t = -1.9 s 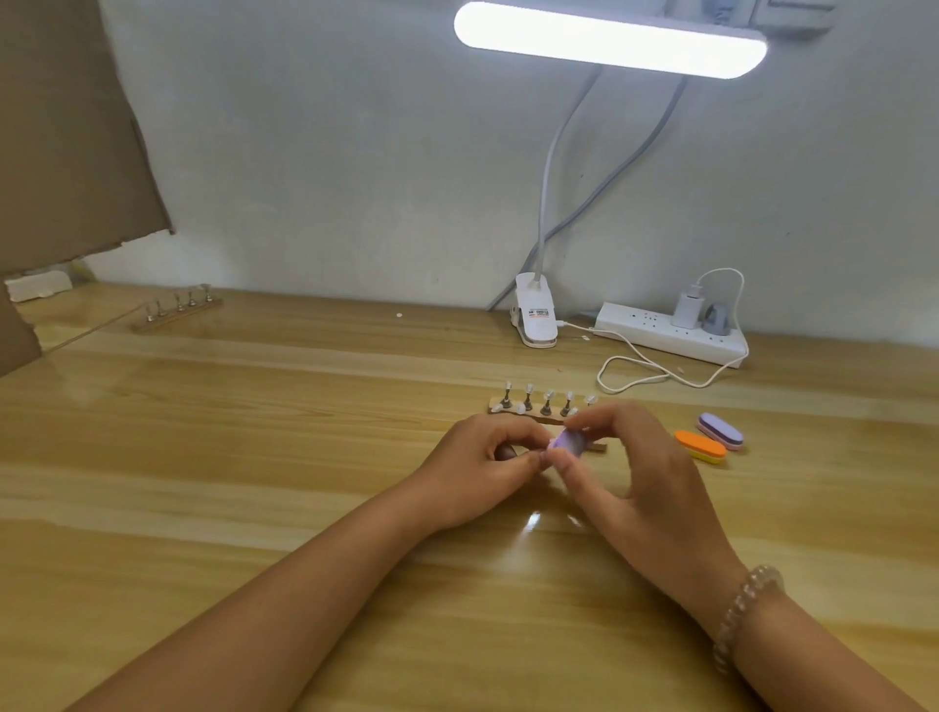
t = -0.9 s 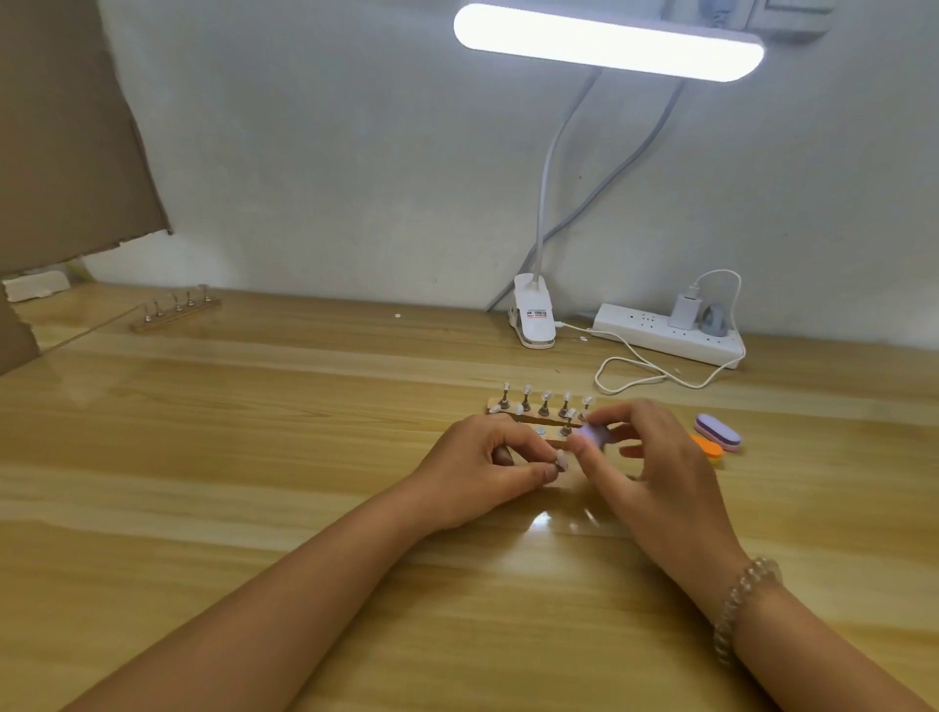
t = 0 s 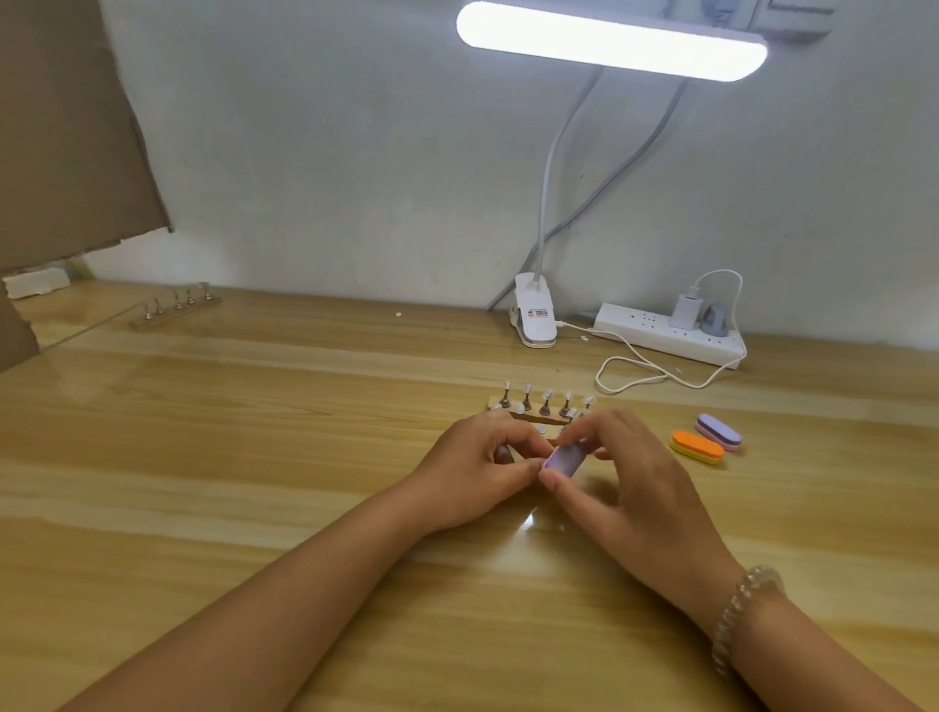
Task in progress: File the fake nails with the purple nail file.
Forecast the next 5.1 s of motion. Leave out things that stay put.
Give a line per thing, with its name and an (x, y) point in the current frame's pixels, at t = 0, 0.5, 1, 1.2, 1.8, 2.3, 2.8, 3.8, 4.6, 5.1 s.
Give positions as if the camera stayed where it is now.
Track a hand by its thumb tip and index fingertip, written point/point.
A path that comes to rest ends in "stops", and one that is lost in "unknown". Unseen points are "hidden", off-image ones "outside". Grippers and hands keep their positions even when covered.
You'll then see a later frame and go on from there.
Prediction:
purple and pink nail buffer: (563, 461) (573, 451) (573, 455) (573, 463) (584, 465) (579, 503) stops
wooden nail display stand: (546, 435) (546, 435) (546, 435) (546, 435) (546, 435) (545, 435) (544, 435) (561, 456) (538, 434) (554, 432)
fake nail on metal peg: hidden hidden hidden (550, 451) (553, 444) (555, 451) (581, 443) (558, 421) stops
fake nail on metal peg: (568, 425) (568, 425) (568, 425) (568, 425) (568, 425) (568, 425) (568, 425) (592, 442) (579, 448) (566, 450)
left hand: (550, 465)/(560, 462) (561, 474)/(564, 473) (558, 475)/(562, 476) (547, 459)/(557, 456) (549, 455)/(562, 454) (547, 465)/(564, 457) (506, 432)/(486, 394) (533, 460)/(533, 438) (512, 428)/(502, 408) (565, 468)/(561, 458)
right hand: (546, 475)/(562, 446) (554, 464)/(571, 437) (554, 467)/(572, 442) (552, 477)/(573, 450) (566, 473)/(578, 451) (550, 470)/(561, 451) (580, 449)/(586, 433) (587, 459)/(603, 425) (565, 460)/(587, 451) (557, 463)/(573, 449)

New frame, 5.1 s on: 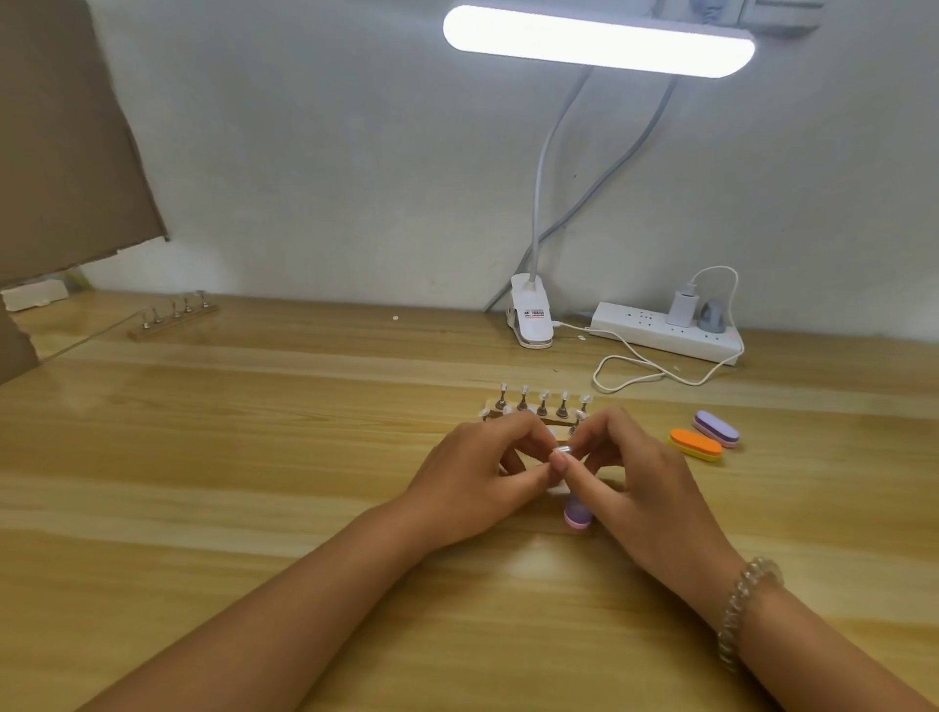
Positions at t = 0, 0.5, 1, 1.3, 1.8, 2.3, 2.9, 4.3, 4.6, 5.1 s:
purple and pink nail buffer: (578, 511) (565, 486) (563, 453) (562, 453) (568, 452) (575, 441) (597, 426) (576, 474) stops
fake nail on metal peg: (562, 451) (547, 444) hidden hidden hidden hidden (563, 443) (555, 445) (579, 429) (590, 434)
left hand: (562, 468)/(557, 459) (547, 458)/(556, 455) (541, 463)/(560, 463) (543, 460)/(559, 461) (550, 456)/(562, 469) (557, 457)/(564, 463) (556, 454)/(573, 467) (554, 440)/(567, 448) (536, 416)/(527, 385) (524, 450)/(520, 431)
right hand: (553, 464)/(569, 449) (547, 506)/(576, 475) (560, 485)/(551, 432) (557, 474)/(557, 438) (554, 476)/(563, 436) (562, 458)/(565, 421) (580, 452)/(586, 418) (551, 478)/(561, 427) (574, 442)/(582, 428) (587, 451)/(589, 428)

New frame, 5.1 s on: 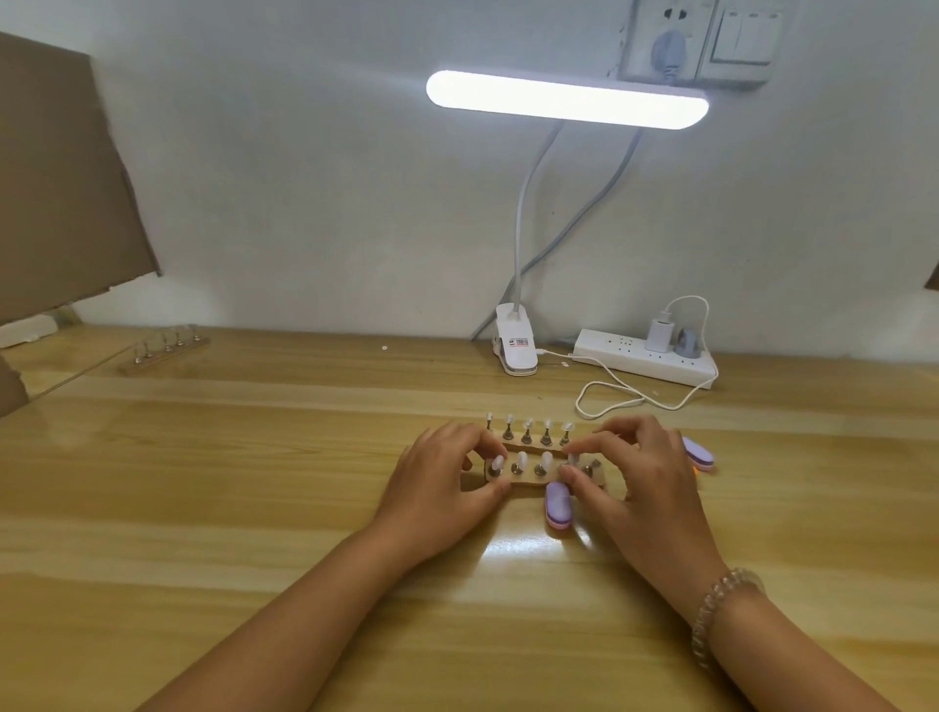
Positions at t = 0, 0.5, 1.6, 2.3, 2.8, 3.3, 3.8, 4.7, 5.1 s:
purple and pink nail buffer: (558, 505) (558, 505) (562, 503) (555, 471) (553, 477) (573, 455) (564, 457) (544, 487) (542, 483)
fake nail on metal peg: (569, 464) (545, 451) stops
fake nail on metal peg: (591, 467) (578, 463) (538, 482) hidden hidden (540, 470) (548, 471) hidden hidden
left hand: (509, 479)/(505, 460) (497, 471)/(494, 453) (532, 481)/(544, 485) (543, 493)/(560, 505) (533, 486)/(553, 495) (536, 479)/(553, 485) (544, 483)/(558, 489) (536, 491)/(552, 492) (532, 486)/(546, 485)
right hand: (569, 478)/(570, 456) (580, 469)/(574, 454) (548, 521)/(538, 470) (541, 490)/(551, 454) (534, 491)/(556, 464) (554, 477)/(574, 441) (553, 462)/(564, 438) (525, 506)/(534, 476) (526, 502)/(539, 463)

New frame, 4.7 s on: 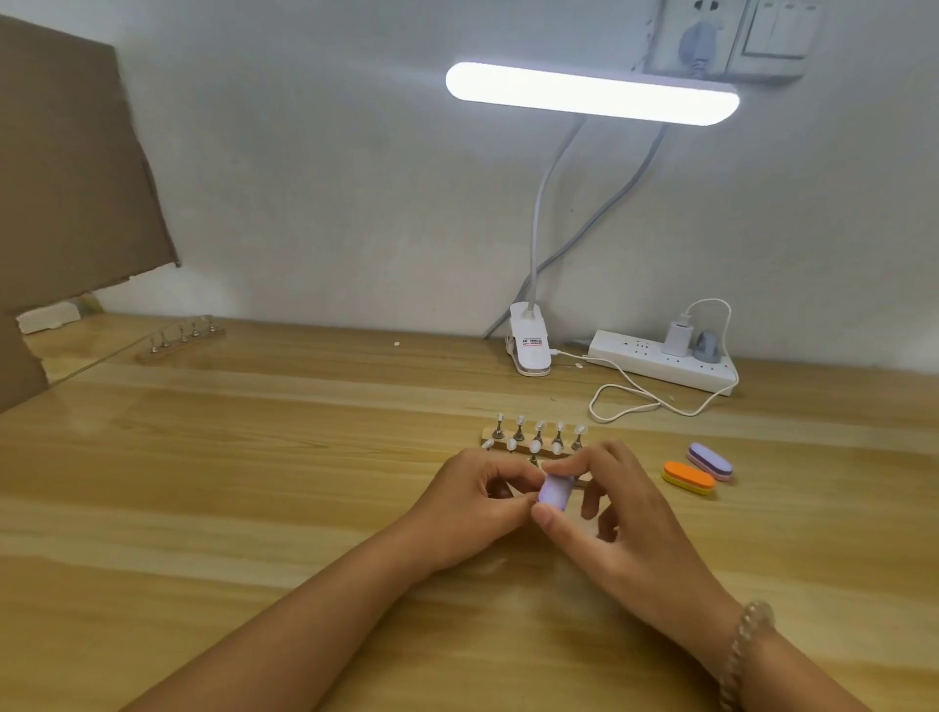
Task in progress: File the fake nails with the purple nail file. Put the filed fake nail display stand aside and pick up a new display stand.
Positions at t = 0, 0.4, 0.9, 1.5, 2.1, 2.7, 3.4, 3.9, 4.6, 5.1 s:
purple and pink nail buffer: (555, 492) (554, 488) (571, 481) (576, 475) (572, 474) (562, 482) (590, 532) (590, 532) (590, 532) (653, 555)
wooden nail display stand: (537, 468) (537, 468) (537, 468) (537, 468) (537, 468) hidden hidden (535, 471) (545, 470) outside
fake nail on metal peg: hidden hidden hidden hidden hidden hidden (561, 470) (587, 462) (597, 465) hidden
left hand: (546, 495)/(563, 497) (543, 490)/(556, 489) (554, 496)/(559, 498) (552, 490)/(557, 491) (556, 500)/(563, 501) (547, 490)/(566, 493) (558, 486)/(555, 471) (503, 468)/(489, 431) (502, 470)/(500, 433) (627, 575)/(605, 492)
right hand: (534, 510)/(545, 480) (535, 506)/(550, 467) (544, 498)/(570, 468) (552, 485)/(579, 456) (553, 482)/(563, 460) (540, 501)/(561, 465) (552, 490)/(564, 477) (589, 462)/(589, 450) (594, 481)/(596, 467) outside

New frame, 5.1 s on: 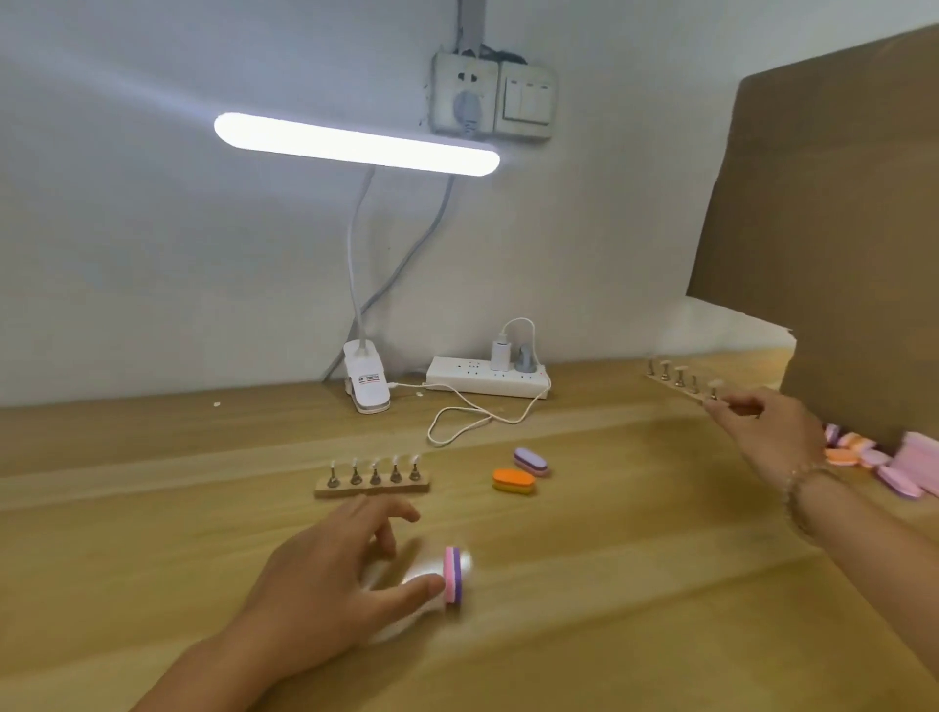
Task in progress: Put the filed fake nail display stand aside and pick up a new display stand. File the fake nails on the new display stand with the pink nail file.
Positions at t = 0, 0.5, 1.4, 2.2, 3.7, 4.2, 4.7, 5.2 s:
purple and pink nail buffer: (452, 575) hidden hidden (468, 476) (459, 479) (439, 497) (420, 499) (403, 494)
wooden nail display stand: (685, 389) (700, 382) (721, 371) stops
fake nail on metal peg: (415, 468) (415, 468) (415, 468) (415, 468) (430, 483) (414, 494) hidden hidden

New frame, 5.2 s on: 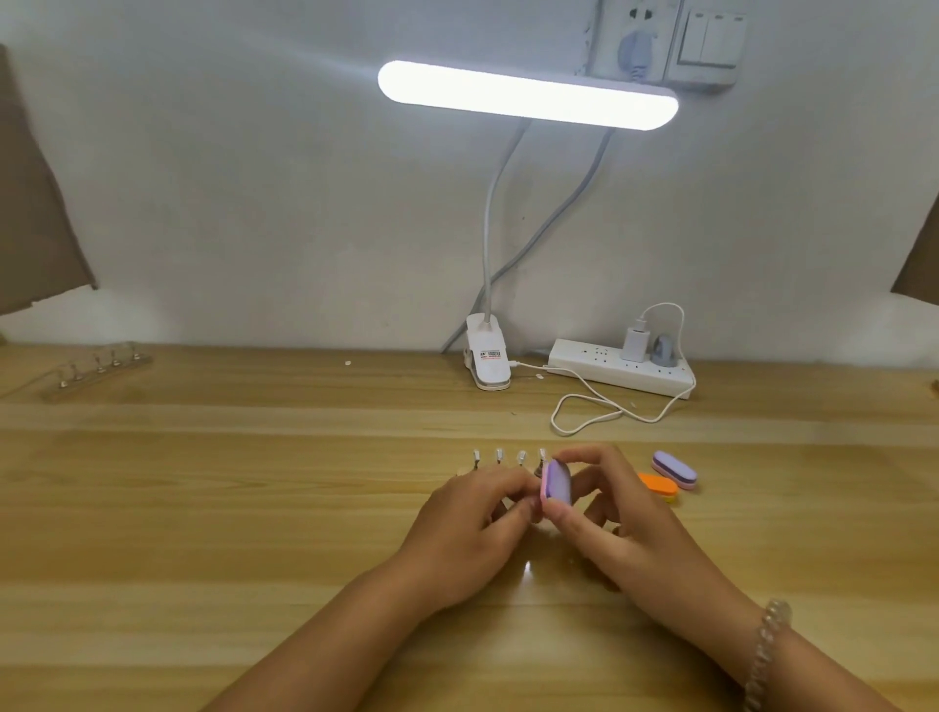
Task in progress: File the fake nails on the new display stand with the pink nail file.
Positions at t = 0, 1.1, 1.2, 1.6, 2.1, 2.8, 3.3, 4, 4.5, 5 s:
purple and pink nail buffer: (556, 484) (555, 498) (560, 492) (592, 454) (569, 485) (562, 497) (558, 507) (570, 467) (560, 487) (556, 502)
left hand: (539, 502)/(557, 516) (548, 503)/(561, 531) (549, 500)/(562, 528) (538, 496)/(558, 497) (549, 509)/(562, 508) (554, 511)/(557, 512) (545, 514)/(559, 520) (543, 501)/(555, 502) (551, 507)/(558, 513) (547, 512)/(562, 520)
right hand: (545, 505)/(548, 464) (537, 508)/(560, 487) (545, 497)/(564, 479) (579, 464)/(583, 453) (555, 493)/(569, 481) (561, 471)/(571, 467) (543, 517)/(561, 498) (564, 481)/(568, 462) (545, 497)/(564, 479) (540, 514)/(560, 491)

